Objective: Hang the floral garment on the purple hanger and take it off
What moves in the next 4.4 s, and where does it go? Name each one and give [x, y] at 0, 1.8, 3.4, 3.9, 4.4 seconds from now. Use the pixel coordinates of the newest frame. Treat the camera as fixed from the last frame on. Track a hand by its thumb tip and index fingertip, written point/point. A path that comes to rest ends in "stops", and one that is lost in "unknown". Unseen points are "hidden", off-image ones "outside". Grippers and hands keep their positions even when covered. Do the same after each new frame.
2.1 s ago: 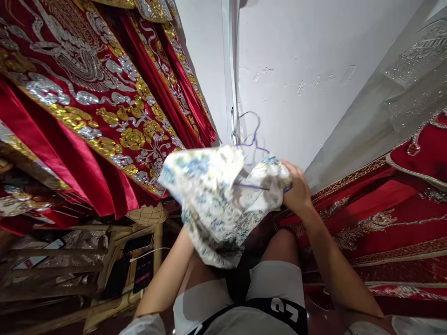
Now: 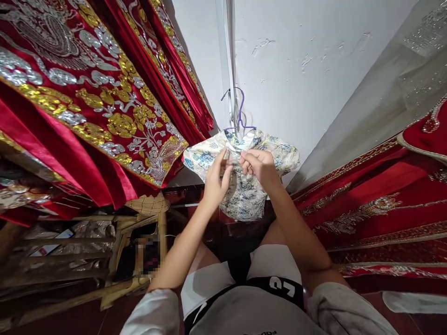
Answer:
floral garment: [242, 177] [245, 213] [233, 189] [250, 181] [249, 180]
left hand: [231, 168]/[229, 152] [247, 188]/[249, 189] [197, 145]/[206, 140] [197, 140]/[198, 137] [201, 149]/[202, 149]
right hand: [239, 152]/[241, 165] [242, 190]/[235, 198] [260, 176]/[253, 171] [287, 154]/[283, 157] unknown

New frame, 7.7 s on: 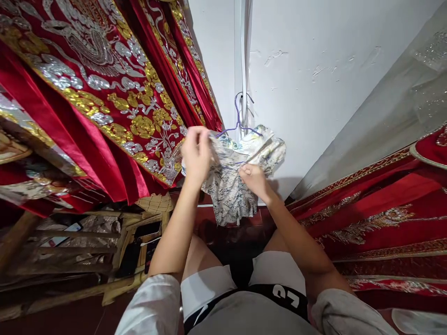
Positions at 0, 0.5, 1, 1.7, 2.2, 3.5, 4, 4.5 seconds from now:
floral garment: [236, 173] [250, 174] [250, 196] [235, 197] [236, 189] [253, 166] [200, 225] [252, 176]
purple wire hanger: [237, 142] [237, 142] [237, 142] [237, 142] [246, 146] [234, 126] [210, 190] [268, 141]
left hand: [202, 134]/[205, 138] [216, 182]/[215, 187] [246, 184]/[246, 186] [199, 196]/[199, 200] [202, 169]/[198, 172] [208, 134]/[205, 141] [232, 150]/[239, 164] [215, 189]/[229, 187]
right hand: [238, 170]/[243, 178] [250, 203]/[251, 210] unknown

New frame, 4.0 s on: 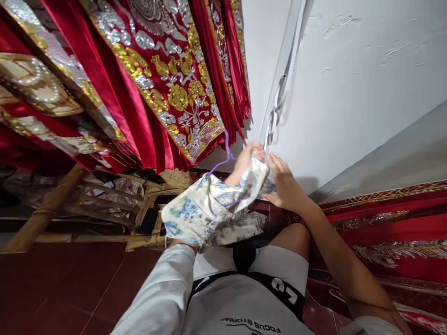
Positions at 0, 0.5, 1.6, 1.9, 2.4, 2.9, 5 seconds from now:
floral garment: [215, 207] [274, 168] [262, 173] [266, 171] [263, 169] [260, 170] [262, 164]
purple wire hanger: [229, 175] [301, 133] [279, 134] stops
left hand: [258, 138]/[264, 153] [234, 175]/[247, 176] [243, 204]/[242, 198] [247, 207]/[247, 202] [250, 212]/[250, 204] [250, 212]/[250, 206] [204, 146]/[215, 156]
right hand: [263, 192]/[266, 158] [316, 162]/[332, 132] [296, 171]/[309, 142] [259, 194]/[258, 205] [262, 191]/[263, 197] [257, 194]/[259, 201] [267, 184]/[267, 192]

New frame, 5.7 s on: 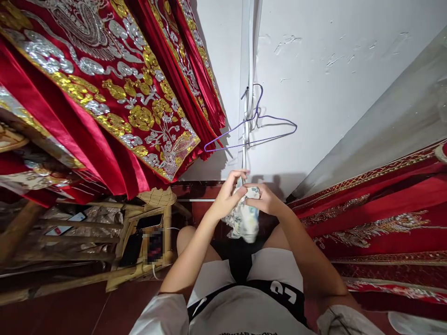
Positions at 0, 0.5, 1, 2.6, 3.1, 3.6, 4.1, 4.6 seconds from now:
floral garment: [244, 214] [238, 197] [241, 186] [237, 220] [230, 167] [239, 178] [237, 175] [244, 172]
purple wire hanger: [253, 128] [253, 128] [260, 146] hidden hidden [248, 142] stops
left hand: [248, 191]/[249, 184] [218, 204]/[213, 208] [209, 150]/[209, 150] unknown
right hand: [243, 200]/[243, 198] [253, 160]/[251, 159] [269, 173]/[264, 170] [302, 271]/[259, 203] [279, 201]/[267, 202] [246, 206]/[247, 216] [244, 204]/[246, 213] [250, 158]/[251, 170]

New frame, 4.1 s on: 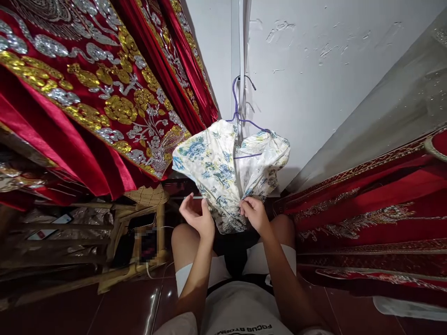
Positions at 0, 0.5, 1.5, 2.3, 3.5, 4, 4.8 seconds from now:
floral garment: [230, 171] [237, 168] [236, 163] [243, 198] [237, 188] [244, 180] [253, 159]
purple wire hanger: [237, 135] [237, 135] [237, 135] [237, 135] [247, 144] [236, 137] [225, 121]
left hand: [211, 199]/[200, 192] [235, 200]/[238, 204] [181, 157]/[183, 154] [238, 196]/[233, 200] [205, 148]/[207, 145] [197, 132]/[199, 136] [210, 124]/[207, 128]
right hand: [238, 201]/[240, 210] [243, 154]/[243, 166] [240, 179]/[242, 190] [253, 165]/[248, 155] [266, 168]/[259, 163] [287, 158]/[286, 152] [311, 125]/[280, 126]

